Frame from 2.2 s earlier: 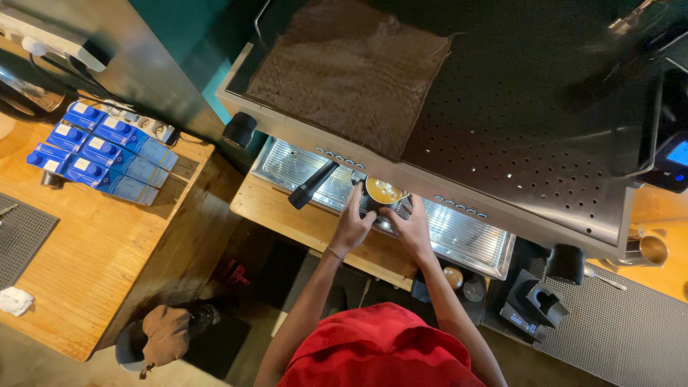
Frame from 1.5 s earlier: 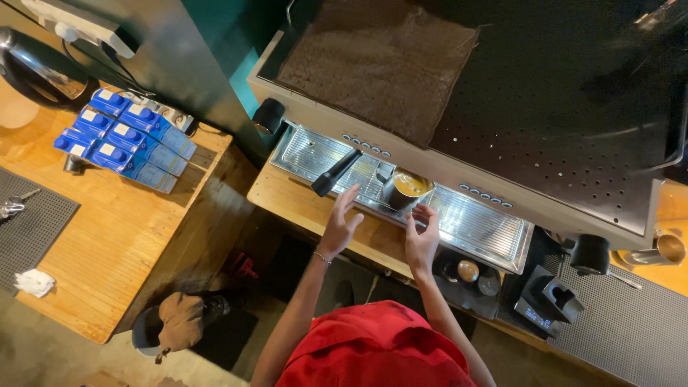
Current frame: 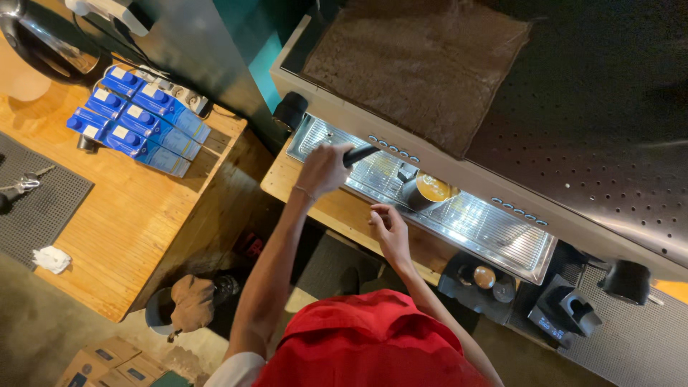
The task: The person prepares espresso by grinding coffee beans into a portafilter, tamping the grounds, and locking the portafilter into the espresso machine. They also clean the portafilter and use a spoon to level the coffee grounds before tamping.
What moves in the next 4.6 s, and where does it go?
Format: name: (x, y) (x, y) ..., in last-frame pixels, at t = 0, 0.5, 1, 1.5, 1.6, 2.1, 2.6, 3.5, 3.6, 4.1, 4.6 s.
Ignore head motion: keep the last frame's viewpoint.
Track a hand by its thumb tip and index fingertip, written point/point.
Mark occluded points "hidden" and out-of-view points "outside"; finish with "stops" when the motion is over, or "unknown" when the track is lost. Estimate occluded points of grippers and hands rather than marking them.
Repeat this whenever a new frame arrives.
black-handled portafilter: (359, 155) (354, 154) (336, 185) (290, 234) (274, 245) (194, 278) (159, 299) (140, 314) (139, 315) (147, 313) (143, 320)
small brown cloth: (191, 302) (191, 302) (191, 302) (191, 302) (191, 302) (191, 302) (194, 302) (205, 319) (200, 321) (199, 324) (208, 317)
left hand: (351, 167)/(356, 154) (344, 166)/(351, 154) (320, 216)/(319, 211) (297, 266)/(287, 262) (284, 274)/(275, 272) (205, 306)/(202, 300) (153, 337)/(165, 347) (144, 334)/(174, 334) (132, 343)/(165, 346) (133, 340)/(169, 345) (163, 333)/(172, 324)
right hand: (374, 213)/(372, 207) (380, 213)/(377, 207) (351, 214)/(350, 208) (281, 250)/(275, 255) (265, 261)/(261, 266) (200, 293)/(202, 297) (165, 312)/(171, 313) (148, 324)/(155, 322) (146, 326)/(154, 323) (158, 322)/(164, 321) (155, 331)/(159, 330)

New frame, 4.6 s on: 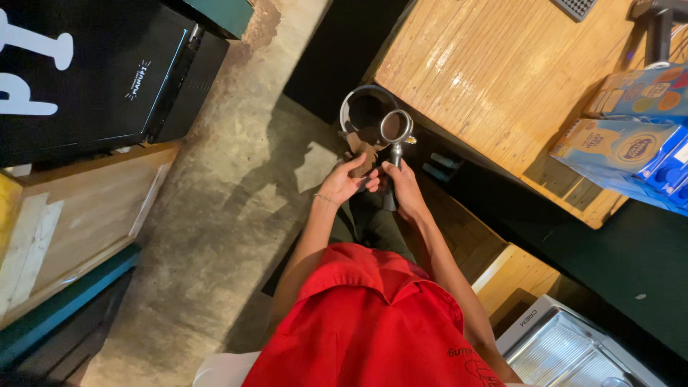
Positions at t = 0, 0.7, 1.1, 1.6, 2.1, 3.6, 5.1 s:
black-handled portafilter: (396, 149) (380, 133) (379, 131) (385, 139) (389, 156) (393, 141) (387, 152)
small brown cloth: (360, 154) (352, 150) (352, 142) (353, 140) (370, 136) (360, 132) (370, 129)
left hand: (370, 157)/(373, 155) (345, 129)/(350, 142) (345, 130)/(348, 135) (348, 128)/(351, 133) (369, 170)/(367, 137) (356, 107)/(359, 117) (371, 139)/(370, 150)
right hand: (379, 163)/(379, 166) (374, 150)/(384, 147) (374, 149)/(385, 143) (385, 144)/(374, 156) (401, 147)/(378, 169) (398, 140)/(385, 161) (393, 150)/(379, 164)

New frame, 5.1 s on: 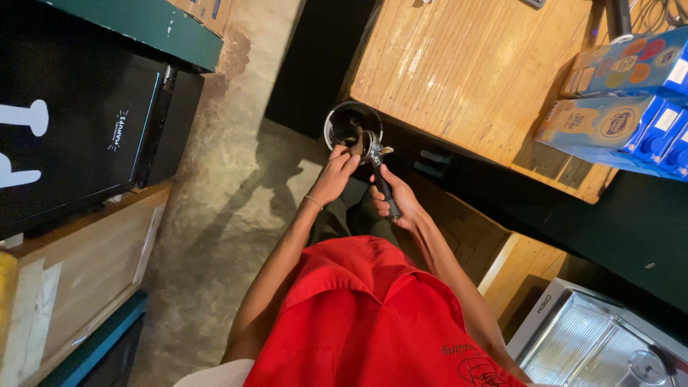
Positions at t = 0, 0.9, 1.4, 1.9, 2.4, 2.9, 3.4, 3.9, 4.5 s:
black-handled portafilter: (376, 166) (375, 157) (395, 160) (387, 172) (384, 163) (381, 168) (396, 163) (365, 168) (382, 188)
small brown cloth: (356, 144) (358, 159) (357, 146) (366, 143) (358, 169) (362, 167) (357, 145) (351, 147) (351, 147)
left hand: (359, 155)/(359, 165) (359, 131)/(358, 131) (353, 133)/(344, 138) (369, 161)/(363, 162) (350, 147)/(360, 145) (366, 147)/(371, 147) (349, 135)/(350, 136) (333, 147)/(333, 137) (372, 158)/(367, 128)
right hand: (382, 163)/(370, 179) (370, 176)/(380, 177) (399, 166)/(387, 176) (390, 170)/(384, 186) (386, 176)/(382, 189) (384, 185)/(385, 194) (393, 182)/(399, 186) (365, 186)/(377, 183) (388, 193)/(378, 207)

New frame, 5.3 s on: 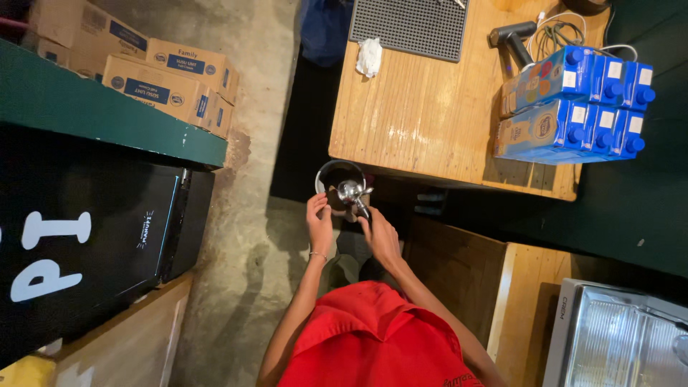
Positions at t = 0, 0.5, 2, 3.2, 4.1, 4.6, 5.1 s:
black-handled portafilter: (356, 201) (370, 213) outside outside stops
left hand: (327, 207)/(324, 194) (342, 206)/(335, 190) (573, 375)/(567, 383) outside outside outside outside
right hand: (359, 218)/(366, 209) (370, 227)/(370, 229) outside outside outside outside outside

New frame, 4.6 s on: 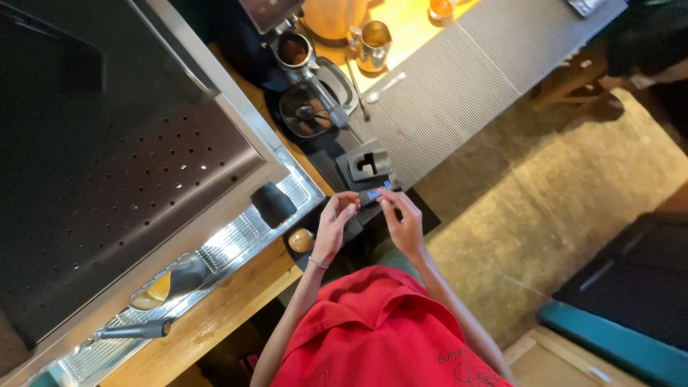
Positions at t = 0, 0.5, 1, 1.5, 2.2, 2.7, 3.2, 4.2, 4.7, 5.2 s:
black-handled portafilter: (307, 73) (307, 73) (307, 75) (360, 132) (381, 167) stops
large metal spoon: (313, 114) (313, 114) (313, 114) (313, 114) (313, 114) (313, 114) (313, 114) (335, 97) (341, 109) (330, 105)
black square bowl: (304, 112) (304, 112) (304, 112) (304, 112) (304, 112) (304, 112) (304, 112) (317, 104) stops
left hand: (354, 206)/(357, 196) (345, 159)/(338, 148) (339, 158)/(329, 148) (344, 169)/(337, 161) (343, 176)/(341, 168) (340, 169)/(338, 160) (331, 156)/(330, 148) (324, 136)/(309, 138) stops
right hand: (384, 200)/(377, 189) (351, 105)/(352, 92) (319, 97)/(318, 103) (371, 145)/(380, 154) (399, 170)/(398, 167) (384, 147)/(385, 149) (359, 118)/(364, 110) (353, 80)/(346, 80) (357, 86)/(351, 90) (350, 90)/(344, 91)

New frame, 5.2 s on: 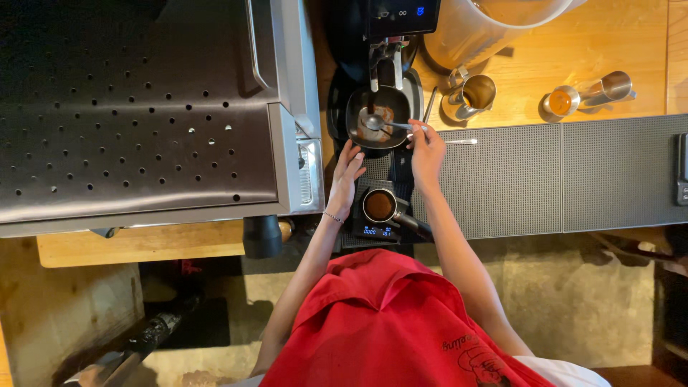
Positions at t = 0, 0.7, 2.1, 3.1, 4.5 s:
black-handled portafilter: (394, 215) (394, 215) (394, 215) (394, 215) (305, 269)
large metal spoon: (389, 124) (386, 136) (410, 185) (384, 131) hidden
left hand: (361, 155)/(349, 142) (358, 157)/(350, 142) (355, 195)/(357, 179) (359, 167)/(365, 157) (265, 275)/(276, 268)
right hand: (416, 127)/(410, 123) (416, 134)/(408, 131) (452, 196)/(441, 191) (407, 164)/(413, 151) (308, 293)/(315, 290)

